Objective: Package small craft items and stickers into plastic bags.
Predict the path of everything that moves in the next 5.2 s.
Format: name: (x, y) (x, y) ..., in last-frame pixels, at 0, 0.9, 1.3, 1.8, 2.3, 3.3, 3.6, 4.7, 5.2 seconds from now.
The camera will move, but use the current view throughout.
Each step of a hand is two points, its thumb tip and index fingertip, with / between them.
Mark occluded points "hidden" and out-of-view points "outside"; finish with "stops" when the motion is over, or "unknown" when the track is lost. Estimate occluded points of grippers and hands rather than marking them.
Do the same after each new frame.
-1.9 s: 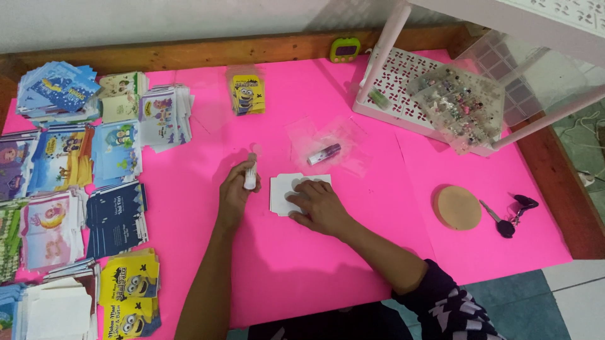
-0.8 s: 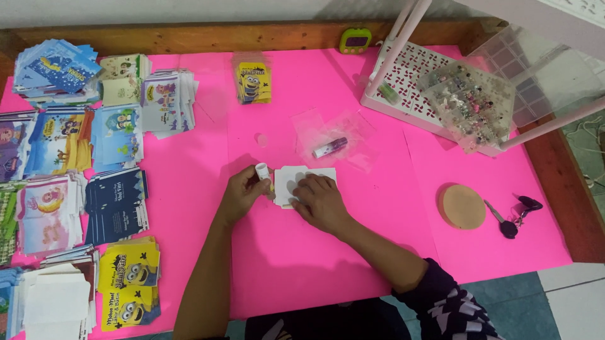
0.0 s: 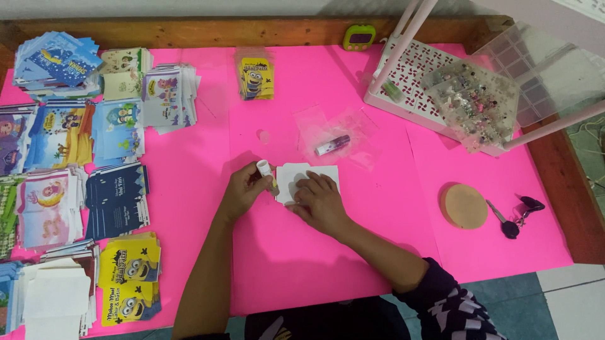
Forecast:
white glue stick with green tip: (266, 171) (268, 177) (275, 184) (279, 181) (276, 172) (269, 166) (293, 184) (298, 195) (290, 194)
left hand: (273, 177)/(275, 175) (278, 187)/(276, 180) (282, 194)/(278, 188) (282, 192)/(282, 183) (281, 180)/(281, 170) (276, 170)/(276, 160) (297, 194)/(298, 180) (298, 203)/(308, 191) (290, 203)/(299, 191)
right hand: (291, 206)/(299, 201) (294, 200)/(300, 199) (293, 202)/(300, 200) (293, 202)/(300, 200) (292, 202)/(299, 201) (312, 196)/(303, 185) (311, 197)/(306, 184) (310, 196)/(306, 191) (310, 196)/(307, 189)

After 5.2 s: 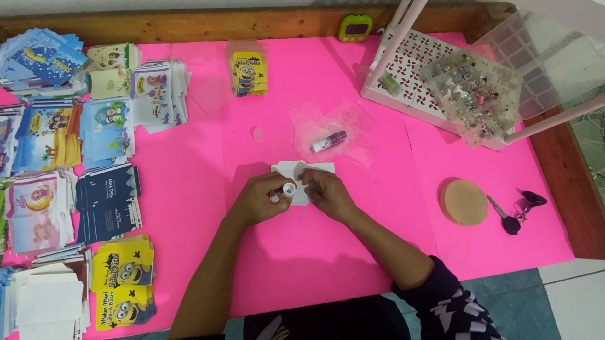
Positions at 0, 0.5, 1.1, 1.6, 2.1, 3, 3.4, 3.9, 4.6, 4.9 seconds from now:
white glue stick with green tip: (285, 191) (281, 190) (246, 158) (251, 150) stops
left hand: (286, 200)/(295, 188) (280, 199)/(288, 189) (252, 167)/(243, 142) (259, 156)/(252, 157) (255, 165)/(243, 150) (275, 191)/(274, 190) (284, 190)/(283, 181) (281, 186)/(285, 183) (278, 180)/(280, 165) (281, 188)/(276, 162)
right hand: (307, 192)/(303, 185) (307, 191)/(304, 184) (308, 191)/(304, 185) (306, 191)/(304, 186) (294, 204)/(300, 188) (295, 203)/(302, 191) (295, 204)/(295, 185) (295, 207)/(297, 187) (297, 200)/(300, 197) (299, 197)/(302, 196)

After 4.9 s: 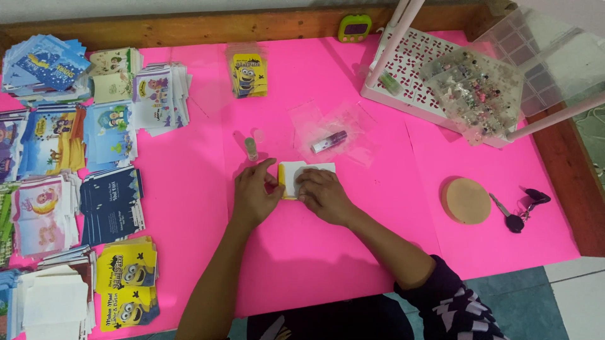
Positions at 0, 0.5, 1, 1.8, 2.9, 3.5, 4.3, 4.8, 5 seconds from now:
left hand: (281, 188)/(275, 163) (278, 187)/(273, 169) (273, 191)/(278, 186) (282, 180)/(278, 171) (280, 198)/(279, 174) (275, 204)/(278, 187) (280, 203)/(280, 198) stops

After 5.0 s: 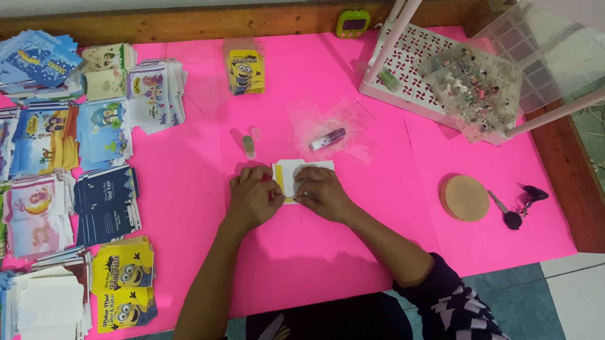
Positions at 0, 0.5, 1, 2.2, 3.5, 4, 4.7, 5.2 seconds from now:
left hand: (279, 199)/(277, 198) (283, 197)/(276, 196) (281, 197)/(275, 191) (278, 194)/(283, 181) (287, 199)/(283, 183) (285, 185)/(281, 179) (285, 191)/(292, 180) (284, 191)/(289, 175)
right hand: (296, 199)/(299, 196) (299, 195)/(296, 193) (303, 197)/(294, 197) (322, 175)/(322, 164) (306, 189)/(299, 183) (298, 195)/(296, 191) (299, 189)/(297, 179) (298, 195)/(297, 176)

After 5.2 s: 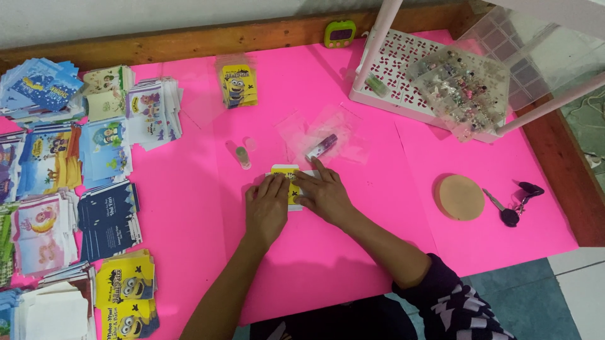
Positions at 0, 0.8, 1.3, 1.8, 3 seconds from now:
small clear plastic bag: hidden (343, 152) (343, 151) (343, 149) (305, 181)
left hand: (282, 197)/(287, 182) (287, 197)/(289, 185) (287, 197)/(288, 185) (287, 196)/(288, 185) (283, 185)/(287, 196)
right hand: (297, 201)/(295, 182) (337, 154)/(336, 149) (337, 156)/(336, 154) (345, 148)/(344, 146) (333, 158)/(321, 162)

